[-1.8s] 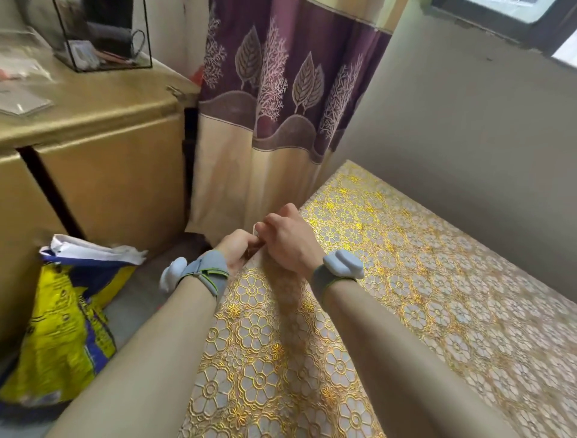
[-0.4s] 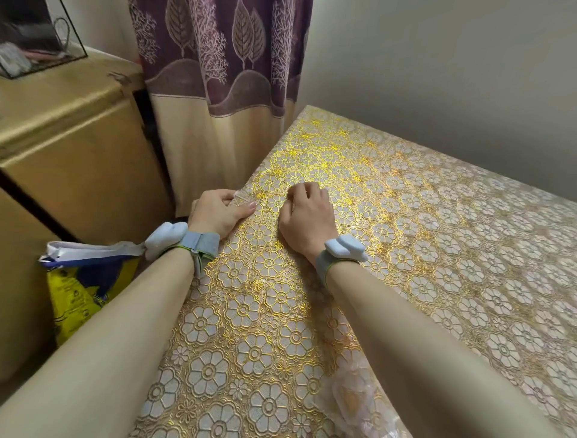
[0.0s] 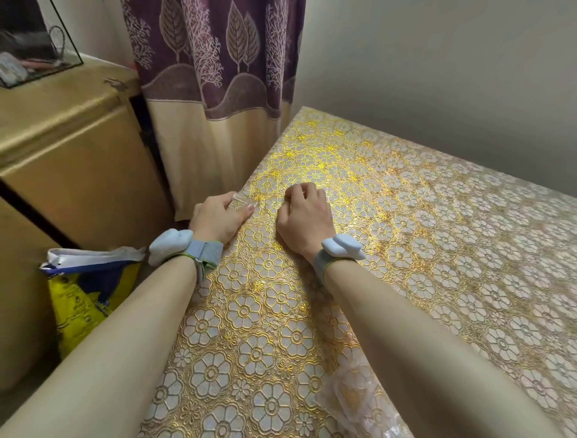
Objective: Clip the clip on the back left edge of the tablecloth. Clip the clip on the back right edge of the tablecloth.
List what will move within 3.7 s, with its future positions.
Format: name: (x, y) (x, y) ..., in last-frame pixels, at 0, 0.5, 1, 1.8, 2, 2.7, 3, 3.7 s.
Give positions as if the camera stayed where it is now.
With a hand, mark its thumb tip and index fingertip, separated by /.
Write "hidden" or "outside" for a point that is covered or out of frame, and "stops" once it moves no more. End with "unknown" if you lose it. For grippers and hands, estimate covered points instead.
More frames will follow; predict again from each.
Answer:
clear zip bag with red seal: (361, 397) (361, 397) (361, 397) (397, 387) (400, 393) (370, 360) stops
left hand: (254, 201)/(246, 199) (278, 256)/(262, 225) (403, 374)/(385, 323) outside/(440, 394) outside/(439, 392) outside outside outside
right hand: (288, 203)/(290, 198) (313, 262)/(308, 252) outside/(544, 435) outside outside outside outside outside

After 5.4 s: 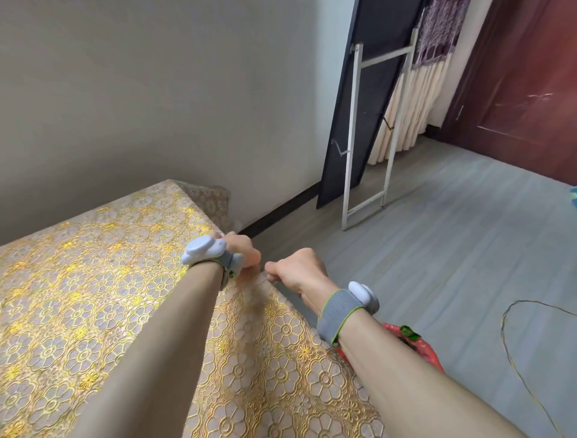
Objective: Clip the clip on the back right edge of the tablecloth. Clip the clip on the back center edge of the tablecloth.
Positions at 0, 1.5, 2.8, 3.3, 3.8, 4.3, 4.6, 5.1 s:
clear plastic tablecloth clip: (268, 274) (254, 275) (259, 273) stops
left hand: (251, 256)/(250, 260) (228, 293)/(226, 264) outside outside outside outside outside unknown
right hand: (272, 270)/(275, 278) (255, 282)/(260, 273) outside outside outside outside outside outside

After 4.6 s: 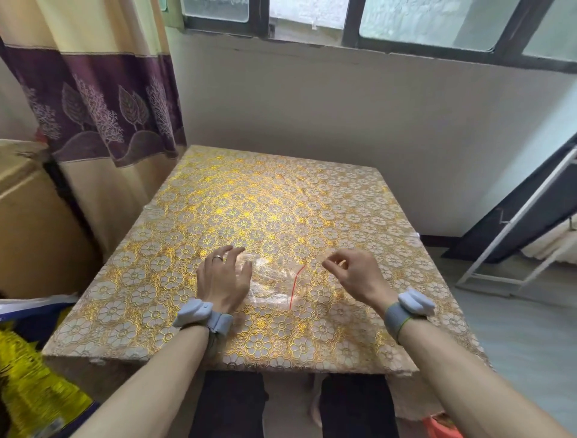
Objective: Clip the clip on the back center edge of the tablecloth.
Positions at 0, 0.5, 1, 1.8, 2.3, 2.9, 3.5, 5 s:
clear plastic tablecloth clip: (323, 263) (313, 237) (284, 223) (247, 166) (257, 148) (250, 144) (248, 150) (246, 155)
left hand: (249, 261)/(243, 248) (309, 246)/(304, 243) (284, 235)/(276, 226) (249, 175)/(249, 178) (255, 154)/(256, 158) (251, 148)/(250, 152) (237, 155)/(236, 158) (239, 149)/(243, 151)
right hand: (323, 261)/(326, 263) (313, 249)/(314, 243) (291, 214)/(286, 227) (255, 167)/(253, 169) (261, 145)/(259, 151) (254, 139)/(252, 144) (250, 146)/(248, 152) (251, 152)/(242, 152)

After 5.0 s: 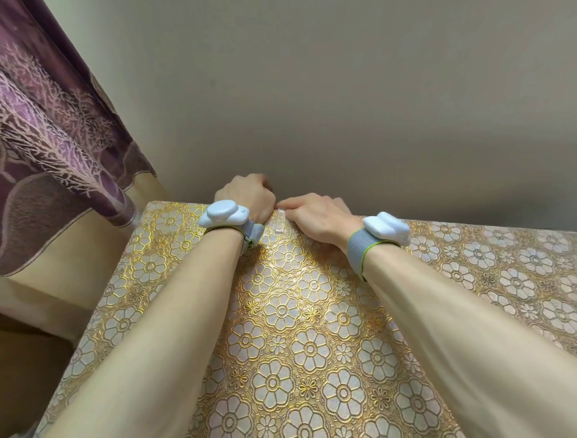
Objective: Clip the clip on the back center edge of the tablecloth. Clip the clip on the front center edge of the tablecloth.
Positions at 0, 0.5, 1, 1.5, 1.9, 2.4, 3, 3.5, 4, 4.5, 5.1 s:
left hand: (261, 193)/(272, 190) (252, 198)/(251, 181) (267, 295)/(265, 262) outside unknown
right hand: (293, 213)/(269, 206) (298, 218)/(302, 185) (323, 311)/(323, 272) outside unknown

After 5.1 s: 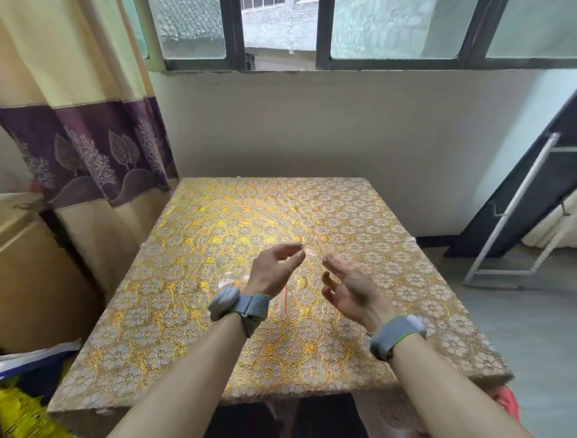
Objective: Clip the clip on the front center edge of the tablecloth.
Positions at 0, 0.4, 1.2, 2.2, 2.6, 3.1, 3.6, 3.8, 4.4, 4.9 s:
clear plastic tablecloth clip: (314, 251) (317, 246) (310, 191) (340, 169) (337, 175) stops
left hand: (306, 253)/(301, 245) (313, 240)/(309, 242) (310, 192)/(307, 192) (341, 170)/(342, 171) (335, 176)/(334, 179) (328, 181)/(327, 183) (330, 178)/(329, 180) (330, 176)/(329, 178) (322, 182)/(320, 176) (283, 186)/(283, 184)
right hand: (326, 258)/(316, 262) (323, 251)/(314, 263) (313, 185)/(311, 190) (341, 168)/(343, 173) (335, 171)/(338, 179) (341, 173)/(335, 178) (342, 175)/(334, 179) (343, 175)/(335, 179) (335, 184)/(335, 179) (308, 182)/(307, 177)

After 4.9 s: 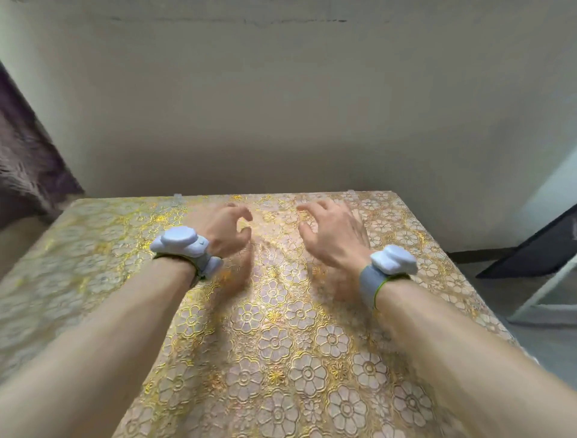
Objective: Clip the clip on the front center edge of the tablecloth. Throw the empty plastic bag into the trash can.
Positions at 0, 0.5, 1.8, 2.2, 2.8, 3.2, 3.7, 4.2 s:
left hand: (251, 226)/(251, 219) (214, 402)/(225, 362) unknown
right hand: (300, 221)/(297, 206) outside unknown

